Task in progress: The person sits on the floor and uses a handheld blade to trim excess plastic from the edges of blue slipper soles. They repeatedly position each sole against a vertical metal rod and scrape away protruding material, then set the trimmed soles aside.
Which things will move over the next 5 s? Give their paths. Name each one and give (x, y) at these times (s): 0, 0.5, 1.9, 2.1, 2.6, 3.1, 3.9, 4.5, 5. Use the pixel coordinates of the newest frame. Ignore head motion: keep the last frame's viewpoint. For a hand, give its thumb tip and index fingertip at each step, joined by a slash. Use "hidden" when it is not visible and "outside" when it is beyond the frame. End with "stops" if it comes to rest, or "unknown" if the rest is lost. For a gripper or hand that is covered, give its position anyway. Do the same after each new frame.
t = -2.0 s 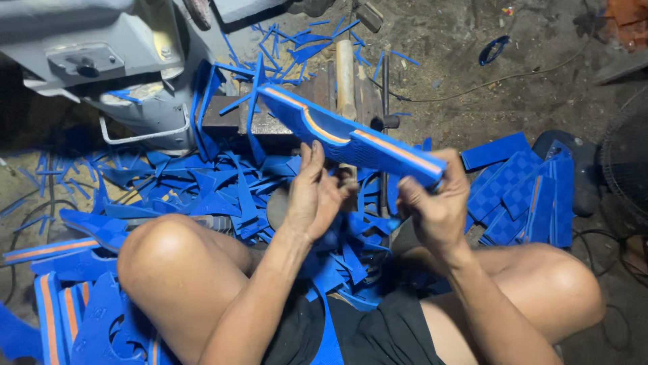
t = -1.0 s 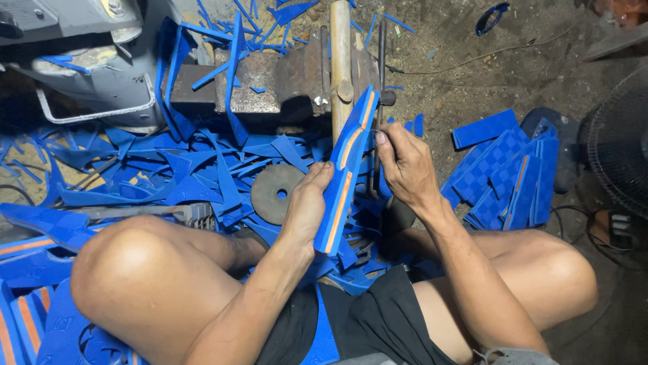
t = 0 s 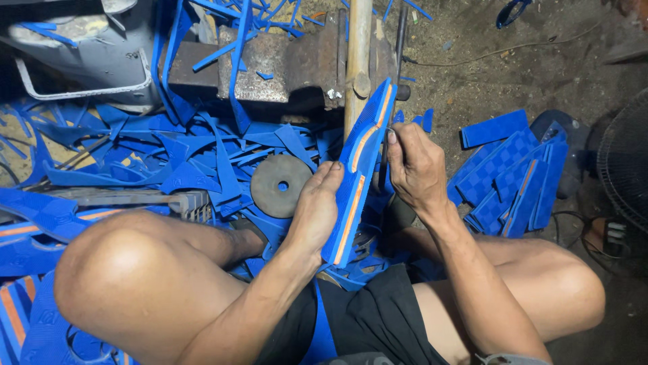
blue sole piece with orange stripe and semicircular notch: (358, 172) (359, 172) (386, 163) (391, 170) (401, 166) (401, 159) (366, 149) (378, 196) (380, 198)
small blue-handled knife: (386, 129) (385, 129) (404, 237) (417, 246) (415, 256) (429, 268) (397, 189) (425, 174) (403, 164)
left hand: (339, 163)/(356, 169) (338, 162)/(358, 169) (358, 160)/(376, 158) (360, 164)/(376, 157) (365, 168)/(370, 148) (370, 171)/(373, 149) (354, 144)/(355, 134) (379, 144)/(381, 126) (381, 152)/(377, 125)
right hand: (392, 136)/(391, 133) (386, 135)/(386, 135) (386, 179)/(375, 192) (386, 189)/(379, 205) (386, 203)/(383, 213) (389, 211)/(389, 226) (376, 205)/(377, 184) (418, 182)/(424, 163) (404, 180)/(413, 153)

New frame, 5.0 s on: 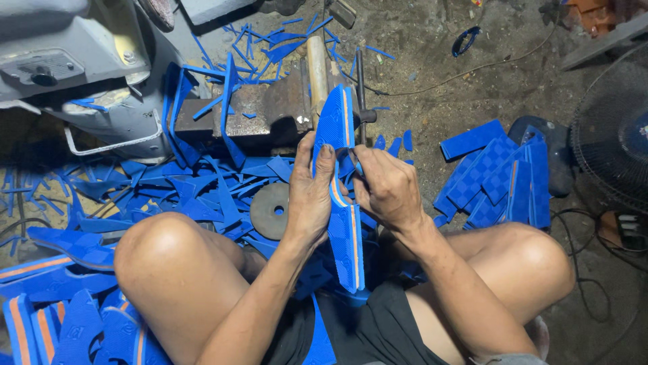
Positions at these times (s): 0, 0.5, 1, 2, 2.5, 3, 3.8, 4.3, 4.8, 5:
blue sole piece with orange stripe and semicircular notch: (339, 189) (344, 200) (350, 212) (258, 111) (261, 121) (289, 129) (290, 147) (323, 184) (326, 195) (332, 200)
small blue-handled knife: (354, 159) (363, 165) (360, 176) (351, 201) (329, 206) (337, 206) (349, 205) (337, 181) (339, 185) (348, 175)
left hand: (329, 149)/(329, 132) (345, 161)/(343, 148) (355, 175)/(352, 159) (263, 121)/(272, 127) (252, 128)/(267, 131) (277, 138)/(292, 140) (267, 124)/(286, 129) (300, 139)/(315, 138) (306, 147)/(323, 145) (313, 155)/(328, 147)
right hand: (360, 174)/(358, 148) (371, 164)/(368, 151) (371, 136)/(384, 125) (333, 204)/(333, 181) (335, 206)/(325, 191) (327, 196)/(329, 181) (329, 214)/(337, 197) (346, 191)/(339, 172) (338, 184)/(346, 171) (343, 175)/(349, 165)

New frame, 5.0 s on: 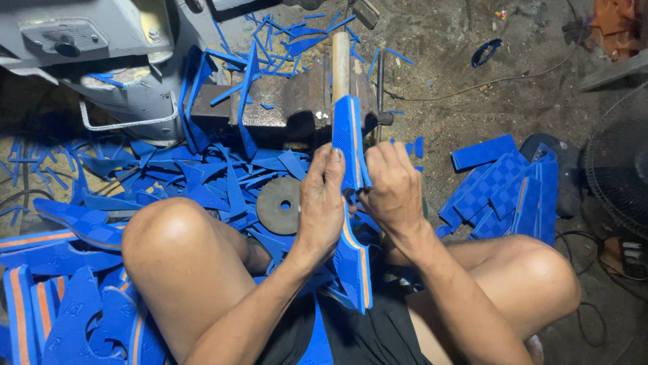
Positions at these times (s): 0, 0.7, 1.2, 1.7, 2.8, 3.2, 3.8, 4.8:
blue sole piece with orange stripe and semicircular notch: (349, 201) (359, 221) (353, 239) (303, 113) (295, 128) (327, 145) (262, 170) (22, 312)
small blue-handled knife: (367, 177) (400, 146) (422, 124) (416, 150) hidden hidden (402, 155) (403, 149)
left hand: (336, 153)/(349, 147) (355, 173)/(359, 166) (360, 181)/(371, 179) (257, 116)/(310, 109) (274, 131)/(293, 131) (307, 144)/(327, 151) (243, 149)/(214, 121) (57, 354)/(20, 340)
right hand: (362, 176)/(370, 167) (379, 145)/(386, 142) (400, 133)/(390, 124) (398, 152)/(397, 152) (338, 203)/(340, 192) (343, 175)/(352, 167) (379, 156)/(391, 156) (379, 160)/(386, 167)

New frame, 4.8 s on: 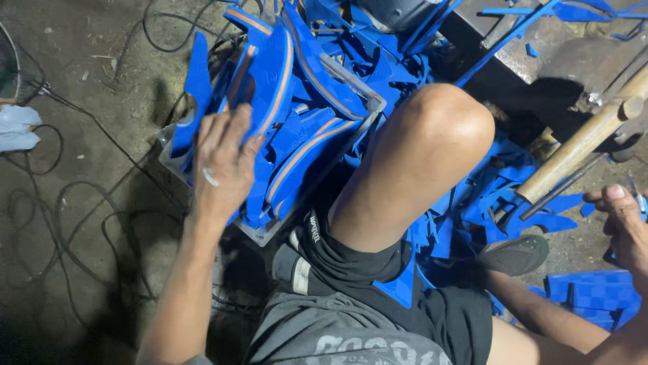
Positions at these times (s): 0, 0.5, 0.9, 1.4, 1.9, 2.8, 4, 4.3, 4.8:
small blue-handled knife: (640, 203) outside outside outside outside outside outside outside outside
left hand: (259, 136)/(250, 106) (313, 146)/(306, 123) (505, 199)/(514, 178) (591, 294)/(585, 286) (623, 314)/(601, 282) outside (585, 255)/outside (599, 214)/outside (635, 69)/(631, 38)
right hand: (596, 193)/(590, 204) (647, 207)/outside outside outside outside outside outside outside outside

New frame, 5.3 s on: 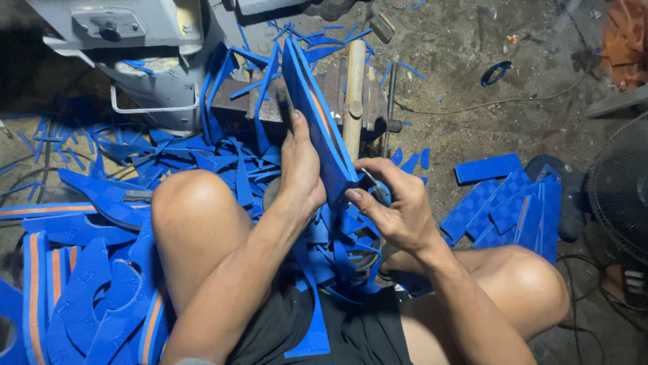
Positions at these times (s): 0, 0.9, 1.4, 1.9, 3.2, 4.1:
blue rectangular sole piece with orange stripe: (318, 124) (326, 122) (327, 123) (333, 129) (368, 150) (363, 167)
small blue-handled knife: (377, 189) (351, 187) (416, 176) (385, 176) hidden hidden
left hand: (293, 113)/(319, 113) (301, 106)/(331, 115) (303, 111)/(326, 118) (307, 116)/(324, 121) (347, 139)/(363, 146) (345, 154)/(360, 162)
right hand: (350, 194)/(357, 167) (355, 182)/(355, 166) (365, 173)/(366, 166) (362, 179)/(363, 174) (379, 171)/(384, 164) (381, 173)/(379, 158)

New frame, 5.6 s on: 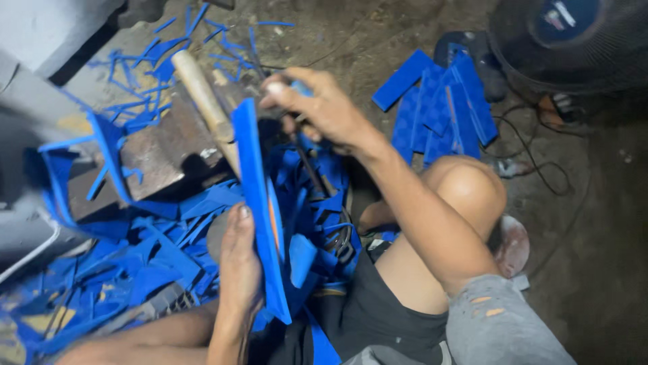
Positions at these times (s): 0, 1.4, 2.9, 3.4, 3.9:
blue rectangular sole piece with orange stripe: (263, 211) (179, 159) (191, 167) (197, 174) (223, 175)
small blue-handled knife: (294, 88) (296, 223) hidden hidden hidden
left hand: (244, 213)/(261, 208) (134, 167)/(150, 141) (149, 182)/(169, 159) (155, 184)/(179, 156) (189, 184)/(210, 161)
right hand: (279, 102)/(273, 101) (288, 215)/(266, 202) (280, 220)/(261, 216) (286, 227)/(262, 217) (262, 216)/(255, 207)

